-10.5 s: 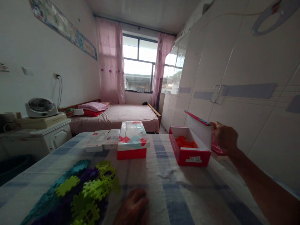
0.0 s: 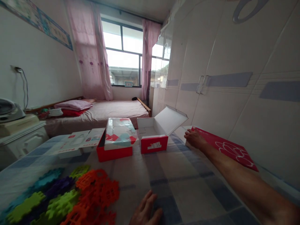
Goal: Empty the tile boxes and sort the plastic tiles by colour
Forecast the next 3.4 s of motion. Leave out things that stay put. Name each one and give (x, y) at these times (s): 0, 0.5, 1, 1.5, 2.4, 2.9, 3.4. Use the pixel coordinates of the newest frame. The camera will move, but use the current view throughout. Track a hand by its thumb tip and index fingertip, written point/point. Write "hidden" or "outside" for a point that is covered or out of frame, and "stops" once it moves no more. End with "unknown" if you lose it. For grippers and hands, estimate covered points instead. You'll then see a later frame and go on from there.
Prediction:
flat red lid with flower outline: (224, 148) (229, 149) (219, 148) (211, 147) (201, 159) (201, 159) (205, 158)
shallow cream box base: hidden hidden hidden (215, 162) (210, 185) (209, 188) (213, 191)
right hand: (188, 139)/(187, 140) (195, 147)/(192, 147) unknown

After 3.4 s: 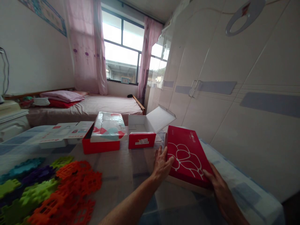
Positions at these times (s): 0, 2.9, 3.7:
flat red lid with flower outline: (187, 155) (45, 180) (45, 180)
shallow cream box base: (187, 182) (67, 150) outside
bunch of yellow plastic tiles: hidden (60, 181) (32, 190)
right hand: (205, 168)/(206, 159) (93, 135)/(89, 120) (32, 136)/outside

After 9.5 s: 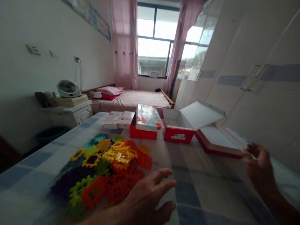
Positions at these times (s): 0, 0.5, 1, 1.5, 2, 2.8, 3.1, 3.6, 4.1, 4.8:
bunch of orange plastic tiles: (122, 178) (122, 178) (124, 172) (125, 171) (125, 175) (133, 170) (144, 161) (179, 161) (183, 165) (184, 162)
bunch of yellow plastic tiles: (114, 154) (114, 154) (109, 151) (109, 149) (109, 149) (109, 149) (109, 149) (109, 149) (116, 144) (141, 151)
pile of green, purple and teal tiles: (80, 172) (80, 172) (80, 170) (91, 171) (97, 174) (92, 168) (97, 164) (97, 164) (96, 165) (106, 165)
left hand: (169, 201)/(176, 183) outside/(114, 183) (108, 164)/(109, 149) (86, 152)/(87, 146) (96, 150)/(94, 143) (71, 163)/(75, 155) (72, 164)/(76, 155) (75, 161)/(79, 155) (87, 157)/(94, 153) (93, 157)/(98, 152)
right hand: (242, 148)/(248, 142) (137, 203)/(135, 160) (121, 152)/(116, 141) (153, 161)/(153, 150) (124, 219)/(117, 186) (82, 224)/(80, 205) (125, 197)/(123, 188) (166, 175)/(162, 166) (97, 172)/(100, 154) (165, 165)/(162, 157)

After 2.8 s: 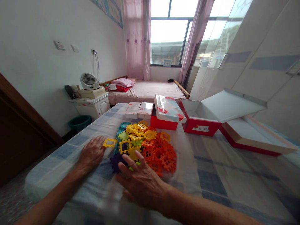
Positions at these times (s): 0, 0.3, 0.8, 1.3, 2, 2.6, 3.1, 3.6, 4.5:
bunch of orange plastic tiles: (159, 156) (169, 150) (206, 153) (211, 157) (213, 154) (215, 156) stops
bunch of yellow plastic tiles: (137, 136) (137, 136) (137, 136) (141, 132) (164, 140) (162, 137) (171, 139) (187, 138) (191, 139)
pile of green, purple and teal tiles: (121, 151) (124, 148) (124, 148) (123, 149) (131, 149) (144, 155) (146, 154) (153, 158) (154, 162)
left hand: (104, 146)/(105, 139) (105, 146)/(107, 139) (107, 144)/(108, 139) (117, 141)/(121, 139) (122, 142)/(124, 138) (147, 135)/(149, 133) (133, 128)/(135, 126) (158, 136)/(160, 134) (151, 142)/(153, 135)
right hand: (125, 192)/(120, 178) (154, 178)/(151, 171) (191, 164)/(187, 155) (128, 154)/(128, 140) (190, 155)/(186, 147) (155, 136)/(153, 125) (134, 136)/(136, 130) (165, 146)/(161, 140) (151, 135)/(148, 134)

